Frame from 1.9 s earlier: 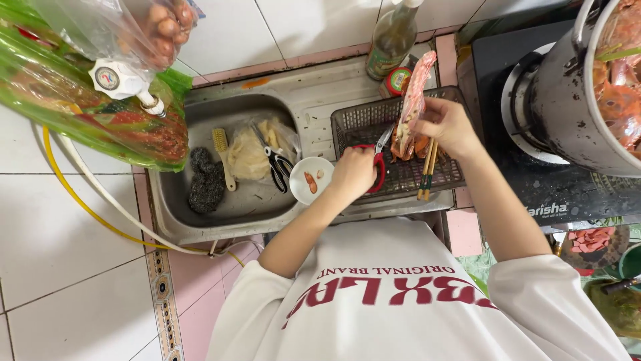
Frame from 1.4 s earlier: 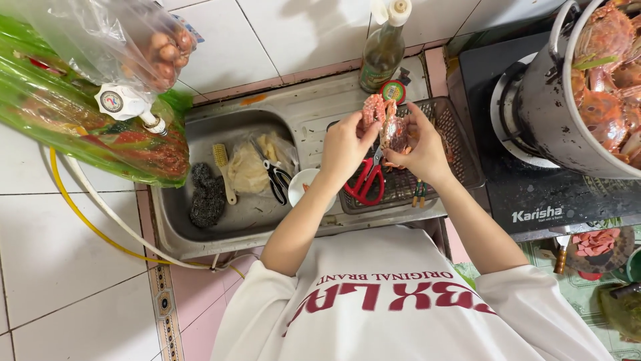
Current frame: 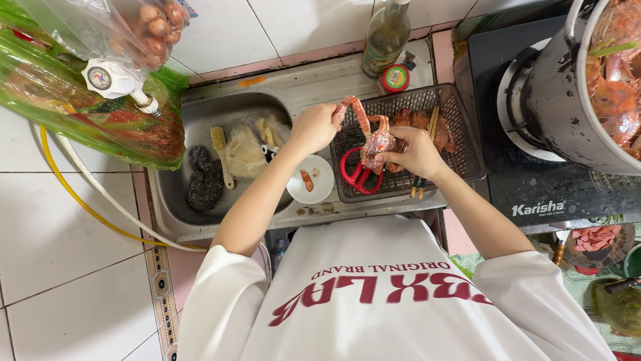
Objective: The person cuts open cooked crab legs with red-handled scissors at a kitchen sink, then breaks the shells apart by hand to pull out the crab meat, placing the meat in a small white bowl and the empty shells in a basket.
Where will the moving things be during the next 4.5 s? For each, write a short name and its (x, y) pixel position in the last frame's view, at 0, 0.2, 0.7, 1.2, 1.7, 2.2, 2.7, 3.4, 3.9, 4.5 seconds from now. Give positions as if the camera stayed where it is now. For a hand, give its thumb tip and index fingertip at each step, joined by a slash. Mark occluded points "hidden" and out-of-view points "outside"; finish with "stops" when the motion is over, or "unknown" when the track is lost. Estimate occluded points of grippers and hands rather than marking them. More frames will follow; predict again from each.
pink speckled cooked crab: (378, 147) (376, 148) (373, 149) (375, 147) (385, 138) (391, 129) (385, 125) stops
crab claw with pincer: hidden hidden hidden hidden (319, 129) (327, 139) (350, 150) (339, 143) (377, 232) hidden
left hand: (340, 113)/(337, 120) (344, 113)/(339, 123) (348, 116)/(346, 126) (349, 115)/(345, 129) (316, 131)/(306, 136) (329, 138)/(339, 135) (350, 144)/(364, 146) (335, 146)/(342, 142) (351, 246)/(369, 234) (338, 323)/(332, 322)
right hand: (376, 160)/(380, 136) (376, 157)/(379, 138) (374, 157)/(376, 137) (377, 156)/(381, 136) (381, 153)/(390, 130) (388, 134)/(404, 124) (375, 145)/(376, 127) (395, 139)/(397, 130) (383, 147)/(386, 135) (374, 141)/(378, 132)

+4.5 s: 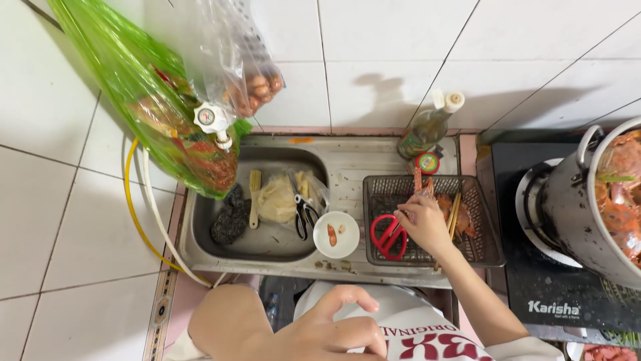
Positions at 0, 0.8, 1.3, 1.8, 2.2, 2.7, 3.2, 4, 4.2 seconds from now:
red-handled scissors: (391, 235) (391, 235) (391, 235) (391, 235) (391, 235) (390, 220) (376, 236) (393, 237) (390, 236)
crab claw with pincer: hidden hidden (435, 245) (403, 214) (409, 208) (422, 187) (426, 184) (406, 188) (404, 190)
left hand: outside outside/(412, 349) (405, 246)/(412, 233) (392, 214)/(398, 204) (398, 205)/(422, 195) (396, 237)/(398, 214) (374, 245)/(364, 232) (395, 246)/(393, 244) (390, 246)/(392, 241)
right hand: (398, 213)/(402, 207) (400, 215)/(404, 211) (404, 232)/(402, 208) (410, 215)/(404, 213) (414, 214)/(406, 216) (425, 204)/(420, 199) (422, 202)/(429, 195) (415, 201)/(419, 200) (412, 208)/(419, 199)

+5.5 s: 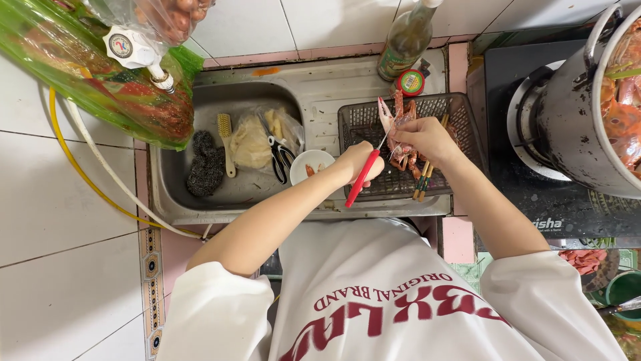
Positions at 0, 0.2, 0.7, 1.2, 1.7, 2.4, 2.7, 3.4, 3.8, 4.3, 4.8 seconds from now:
red-handled scissors: (371, 162) (373, 158) (290, 133) (292, 129) (304, 114) (303, 134) (258, 132) (201, 228) (226, 209) (291, 158) (314, 157)
crab claw with pincer: (388, 120) (389, 117) (291, 77) (295, 83) (303, 56) (330, 93) (322, 115) (321, 121) (307, 116) (341, 82) (353, 90)
left hand: (373, 166)/(369, 174) (376, 163)/(371, 170) (299, 137)/(309, 131) (305, 118)/(309, 123) (311, 95)/(311, 103) (311, 137)/(312, 132) (269, 129)/(264, 127) (210, 219)/(208, 218) (239, 200)/(236, 197) (310, 160)/(312, 147) (319, 156)/(315, 135)
right hand: (393, 133)/(391, 136) (396, 131)/(393, 133) (342, 120)/(340, 116) (282, 117)/(289, 122) (294, 101)/(297, 114) (330, 86)/(326, 85) (341, 82)/(337, 74) (319, 106)/(316, 106) (323, 110)/(322, 106) (365, 88)/(364, 99) (373, 103)/(371, 106)

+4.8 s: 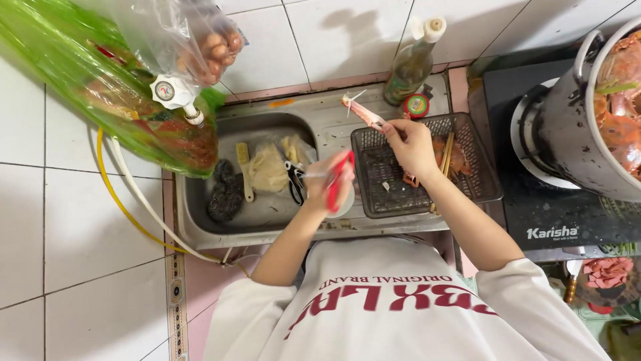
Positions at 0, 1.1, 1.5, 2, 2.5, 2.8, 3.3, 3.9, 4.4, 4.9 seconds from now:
red-handled scissors: (337, 178) (330, 169) (451, 252) (482, 256) (519, 269) (490, 258) (520, 275) (496, 261) (445, 265) (446, 283)
crab claw with pincer: (367, 115) (496, 196) (509, 232) (511, 229) (519, 229) (523, 229) (515, 229) (525, 232) (470, 259) (466, 251)
left hand: (340, 178)/(335, 158) (335, 171)/(337, 168) (446, 275)/(466, 240) (490, 270)/(485, 247) (524, 275)/(531, 254) (493, 266)/(484, 263) (539, 278)/(539, 261) (499, 264)/(484, 272) (455, 272)/(453, 252) (453, 281)/(449, 276)
right hand: (385, 127)/(384, 130) (514, 216)/(506, 218) (519, 255)/(507, 256) (522, 251)/(513, 254) (529, 251)/(521, 256) (529, 250)/(520, 259) (525, 249)/(518, 260) (530, 250)/(524, 263) (485, 274)/(485, 283) (474, 270)/(472, 279)

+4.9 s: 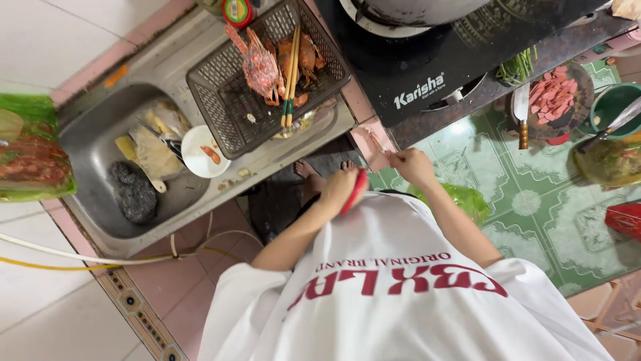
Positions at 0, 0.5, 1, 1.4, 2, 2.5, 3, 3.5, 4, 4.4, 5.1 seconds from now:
red-handled scissors: (357, 187) (355, 195) (360, 187) (352, 196) (360, 186) (355, 191) (358, 183) (136, 158) (174, 98) (148, 103) (119, 121)
crab claw with pincer: (378, 143) (376, 145) (376, 152) (371, 151) (373, 149) (374, 145) (374, 142) (349, 141) (176, 127) (104, 140) (52, 188)
left hand: (362, 181)/(358, 178) (366, 188)/(364, 178) (364, 185)/(356, 182) (367, 189)/(365, 173) (358, 183)/(358, 185) (364, 192)/(367, 181) (361, 184)/(357, 173) (136, 155)/(116, 150) (170, 104)/(158, 91) (147, 104)/(129, 88) (46, 209)/(18, 195)
right hand: (388, 158)/(393, 167) (393, 163)/(389, 165) (390, 166)/(389, 172) (390, 164)/(392, 172) (391, 163)/(393, 171) (390, 161)/(393, 170) (391, 158)/(393, 165) (367, 154)/(368, 161) (202, 137)/(206, 131) (122, 126)/(117, 115) (82, 194)/(63, 174)

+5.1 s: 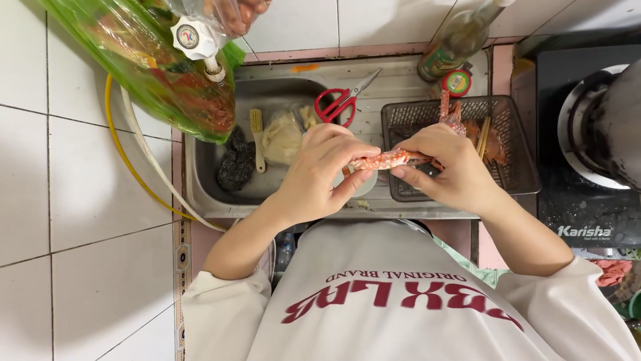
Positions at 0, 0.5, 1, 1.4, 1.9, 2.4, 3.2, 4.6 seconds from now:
crab claw with pincer: (387, 159) (380, 154) (377, 147) (375, 138) (369, 138) (389, 141) (479, 113) (363, 139)
short speckled crab leg segment: hidden hidden hidden hidden hidden (334, 147) (412, 156) hidden
left hand: (371, 173)/(373, 151) (368, 164)/(361, 146) (366, 158)/(360, 143) (358, 143)/(349, 128) (349, 147)/(340, 128) (340, 160)/(339, 138) (411, 164)/(414, 154) (358, 143)/(363, 149)
right hand: (394, 176)/(395, 151) (379, 165)/(392, 148) (375, 158)/(388, 140) (373, 146)/(384, 147) (366, 148)/(376, 137) (391, 148)/(397, 146) (470, 132)/(471, 131) (371, 164)/(382, 165)

